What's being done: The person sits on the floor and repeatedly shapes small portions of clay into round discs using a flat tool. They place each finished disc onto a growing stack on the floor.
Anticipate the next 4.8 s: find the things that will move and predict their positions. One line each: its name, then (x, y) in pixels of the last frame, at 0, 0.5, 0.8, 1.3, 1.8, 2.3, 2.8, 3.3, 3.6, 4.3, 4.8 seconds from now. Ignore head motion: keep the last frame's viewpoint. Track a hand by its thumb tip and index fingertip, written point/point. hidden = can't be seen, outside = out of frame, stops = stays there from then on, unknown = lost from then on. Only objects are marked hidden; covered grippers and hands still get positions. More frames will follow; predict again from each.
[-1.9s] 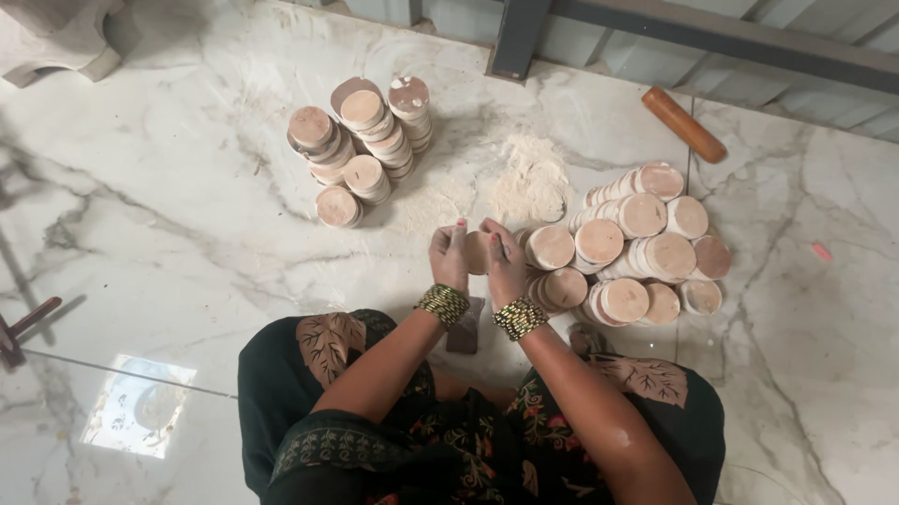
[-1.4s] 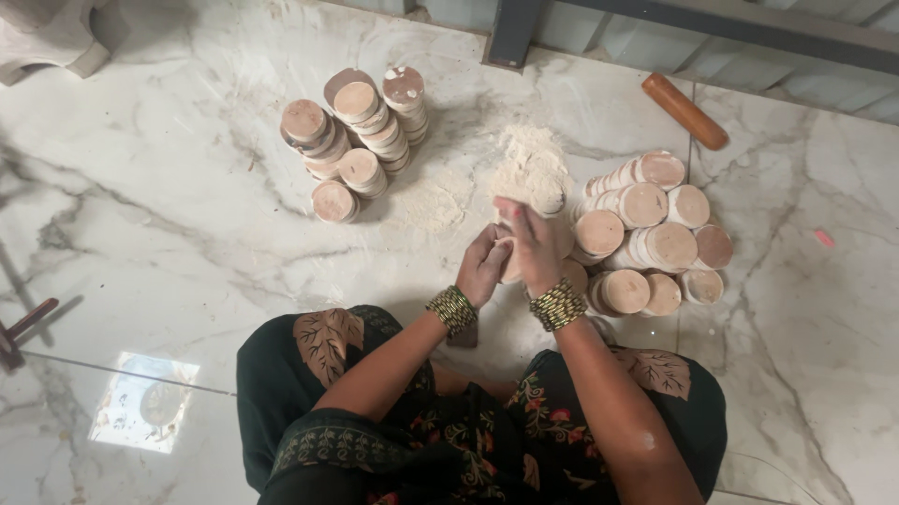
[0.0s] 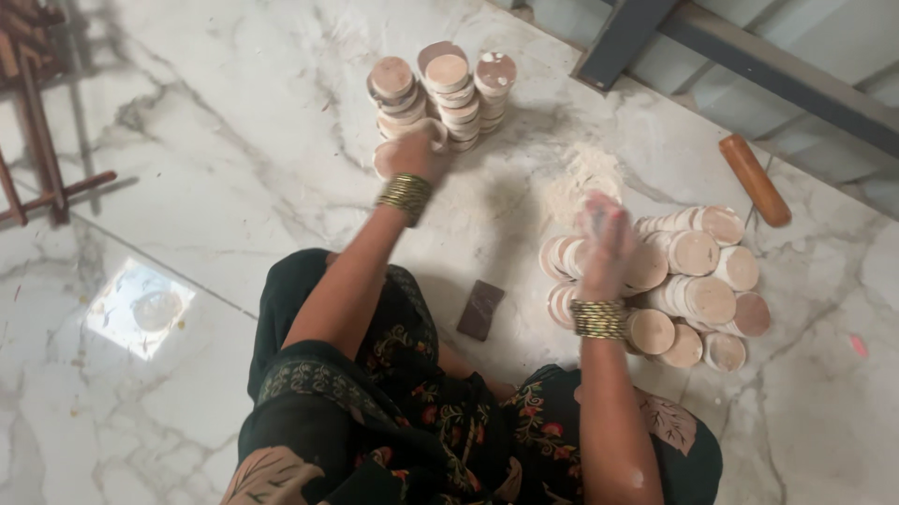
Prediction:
small grey sandpaper piece: (598, 224) (565, 236) (559, 235) hidden hidden hidden hidden hidden (572, 226) (551, 230) (749, 259)
round tan disc: (388, 160) (389, 153) (501, 202) (521, 238) (530, 243) (525, 223) (533, 229) (541, 231) (552, 245) (524, 229) (590, 295)
left hand: (455, 145)/(439, 136) (412, 161)/(391, 139) (520, 193)/(514, 183) (527, 215)/(529, 222) (533, 228)/(540, 228) (530, 216)/(537, 214) (530, 219)/(537, 217) (531, 217)/(540, 223) (545, 227)/(542, 217) (514, 212)/(522, 213) (575, 294)/(570, 272)
right hand: (621, 213)/(598, 198) (560, 218)/(544, 209) (556, 222)/(544, 206) (534, 235)/(536, 211) (546, 228)/(544, 208) (544, 222)/(541, 197) (559, 217)/(550, 193) (559, 219)/(556, 195) (575, 213)/(562, 199) (565, 228)/(549, 205) (812, 264)/(790, 223)

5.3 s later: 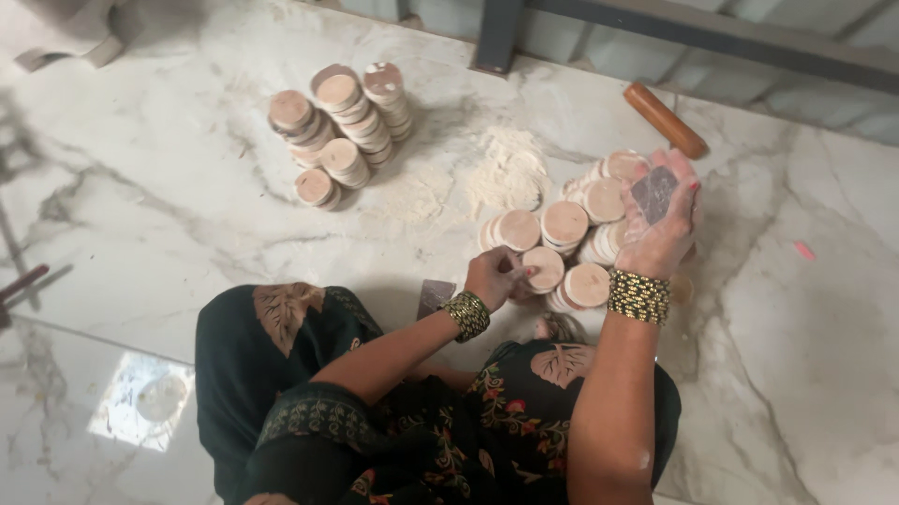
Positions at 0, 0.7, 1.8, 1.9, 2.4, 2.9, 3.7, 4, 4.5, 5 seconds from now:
small grey sandpaper piece: (653, 194) (472, 239) hidden hidden hidden hidden hidden hidden hidden (585, 197)
round tan disc: (339, 154) (349, 164) (438, 231) (459, 230) (465, 229) (475, 234) (457, 222) (460, 216) (468, 222) (524, 234)
left hand: (530, 268)/(515, 270) (373, 179)/(345, 147) (445, 218)/(453, 219) (465, 232)/(469, 232) (467, 230)/(472, 230) (477, 235)/(482, 234) (455, 212)/(458, 210) (473, 222)/(467, 216) (472, 213)/(471, 212) (515, 227)/(521, 215)
right hand: (698, 181)/(675, 154) (470, 222)/(454, 221) (456, 222)/(463, 198) (479, 204)/(466, 197) (489, 204)/(468, 198) (493, 203)/(471, 199) (467, 219)/(469, 205) (485, 202)/(479, 183) (494, 212)/(490, 189) (613, 177)/(586, 166)

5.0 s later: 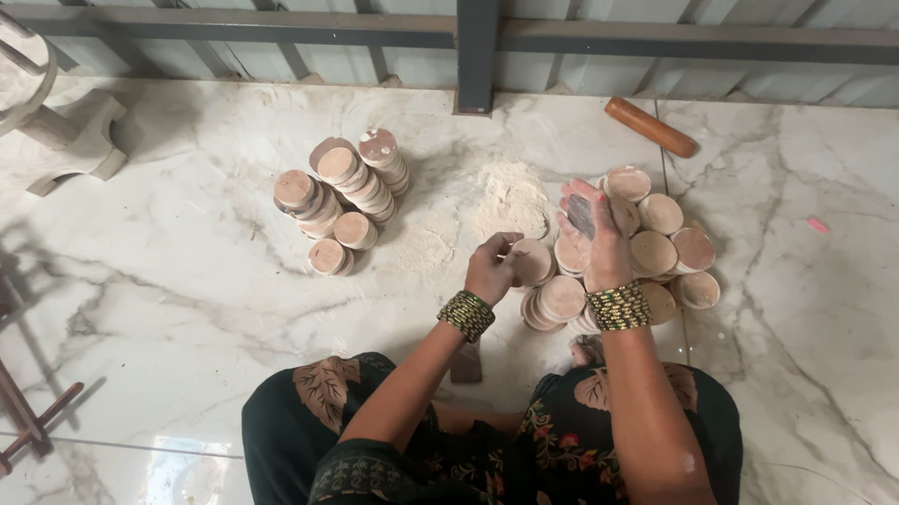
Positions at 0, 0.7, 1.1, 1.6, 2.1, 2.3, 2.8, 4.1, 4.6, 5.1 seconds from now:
small grey sandpaper piece: (580, 215) (559, 215) (497, 254) hidden hidden hidden hidden hidden hidden hidden
round tan disc: (326, 255) (326, 255) (326, 256) (327, 256) (479, 269) (481, 268) (444, 272) (467, 271) hidden hidden
left hand: (517, 254)/(521, 241) (518, 256)/(519, 237) (362, 220)/(332, 207) (349, 256)/(311, 253) (492, 285)/(479, 254) (496, 284)/(490, 261) (440, 246)/(448, 246) (468, 266)/(468, 273) (448, 255)/(448, 262) (453, 261)/(457, 258)
right hand: (602, 192)/(574, 184) (578, 198)/(550, 190) (497, 238)/(477, 228) (468, 263)/(450, 265) (503, 241)/(484, 234) (499, 238)/(481, 234) (446, 280)/(444, 247) (473, 249)/(459, 235) (456, 267)/(443, 251) (444, 272)/(447, 241)

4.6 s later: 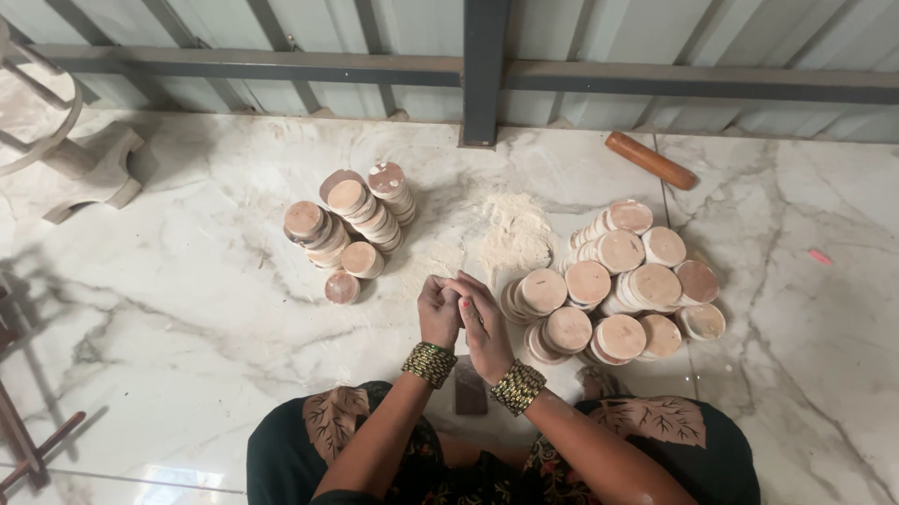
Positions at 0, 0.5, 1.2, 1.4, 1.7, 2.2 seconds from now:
small grey sandpaper piece: hidden hidden hidden hidden (480, 293) (636, 227)
round tan disc: hidden hidden hidden (467, 310) (456, 291) (521, 298)
left hand: (454, 283)/(454, 290) (459, 289)/(463, 286) (433, 280)/(435, 289) (457, 284)/(463, 289) (450, 282)/(453, 280) (505, 286)/(520, 272)
right hand: (463, 296)/(450, 280) (451, 300)/(454, 270) (447, 300)/(438, 280) (468, 282)/(454, 275) (477, 281)/(469, 266) (663, 218)/(641, 190)

